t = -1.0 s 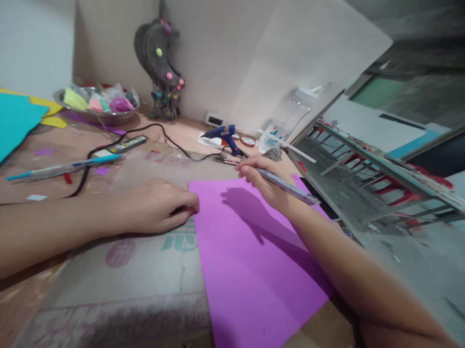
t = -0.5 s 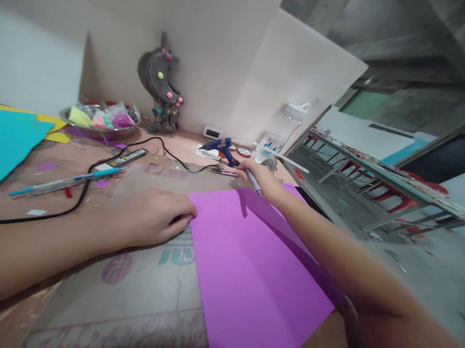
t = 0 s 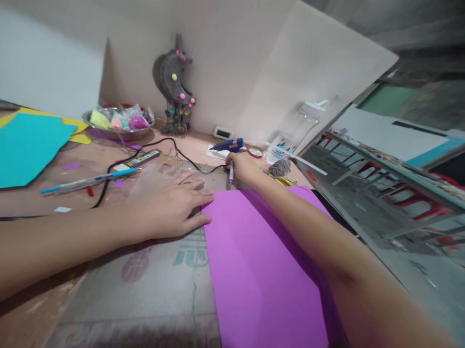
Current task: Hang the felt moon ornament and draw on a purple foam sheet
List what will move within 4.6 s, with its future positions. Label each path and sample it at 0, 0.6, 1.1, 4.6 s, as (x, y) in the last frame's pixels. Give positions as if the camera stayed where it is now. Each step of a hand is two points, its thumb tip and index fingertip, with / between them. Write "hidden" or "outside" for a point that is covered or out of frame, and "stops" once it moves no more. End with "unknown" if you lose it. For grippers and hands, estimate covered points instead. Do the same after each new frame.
silver-grey pen: (232, 172) (253, 246) (235, 259) hidden
small round coin-like disc: hidden (221, 226) (203, 231) (235, 195)
right hand: (231, 165)/(225, 164) (221, 230)/(219, 228) (211, 235)/(210, 244) unknown

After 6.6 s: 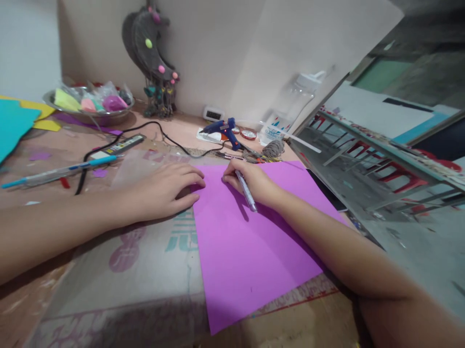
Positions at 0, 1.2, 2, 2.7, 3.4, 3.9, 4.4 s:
silver-grey pen: (245, 189) (246, 163) (241, 195) (239, 188) (235, 171) stops
left hand: (199, 196)/(203, 190) (198, 195)/(203, 190) (198, 197)/(202, 189) (205, 200)/(197, 202) (199, 190)/(205, 192) (199, 190)/(203, 196) (200, 191)/(203, 197)
right hand: (226, 179)/(228, 180) (253, 145)/(237, 154) (192, 201)/(218, 202) (208, 183)/(214, 188) (273, 129)/(265, 162) (271, 136)/(270, 166) (273, 135)/(272, 164)

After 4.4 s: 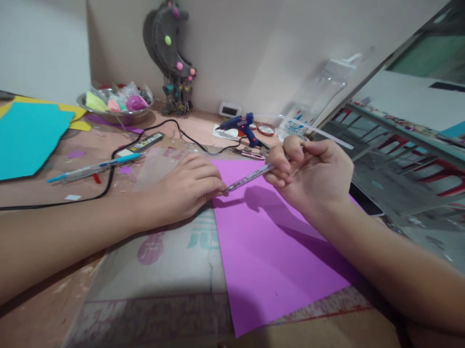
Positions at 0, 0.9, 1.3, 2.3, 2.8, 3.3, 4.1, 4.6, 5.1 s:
right hand: (307, 127)/(303, 161) (308, 129)/(308, 161) (308, 130)/(310, 160) (308, 126)/(305, 161) (303, 130)/(304, 160) (301, 130)/(302, 159) (308, 126)/(294, 155) (303, 144)/(312, 164) (306, 132)/(307, 163)

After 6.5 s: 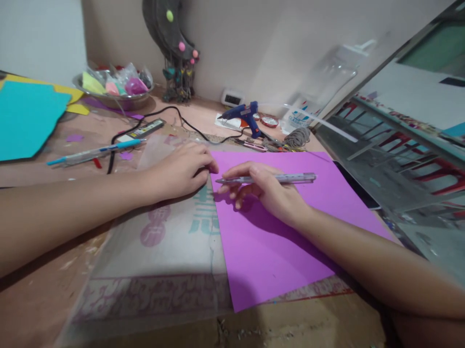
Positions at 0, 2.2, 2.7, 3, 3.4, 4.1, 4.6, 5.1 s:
silver-grey pen: (267, 179) hidden hidden hidden (280, 186) (266, 187) stops

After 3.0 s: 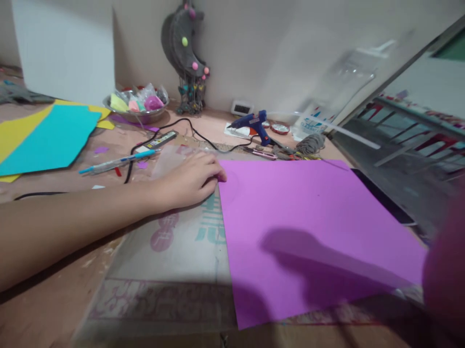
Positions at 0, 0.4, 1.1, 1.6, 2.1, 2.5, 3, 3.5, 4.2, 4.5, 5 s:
silver-grey pen: hidden (288, 195) (274, 196) (275, 195) (275, 196) (280, 195) (279, 195) (280, 195) (280, 193) (300, 182) (268, 141)

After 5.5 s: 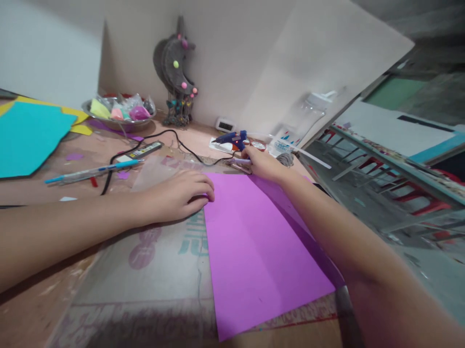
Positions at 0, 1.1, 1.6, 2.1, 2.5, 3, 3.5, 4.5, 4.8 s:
silver-grey pen: (241, 161) (235, 238) (226, 247) (231, 243) (228, 242) (224, 247) (271, 186) (253, 209) (252, 209)
right hand: (245, 163)/(243, 159) (223, 221)/(216, 222) (221, 221)/(213, 222) (221, 222)/(214, 224) (221, 221)/(213, 222) (217, 220)/(210, 220) (241, 179)/(225, 199) (209, 212)/(225, 213) (208, 212)/(225, 212)

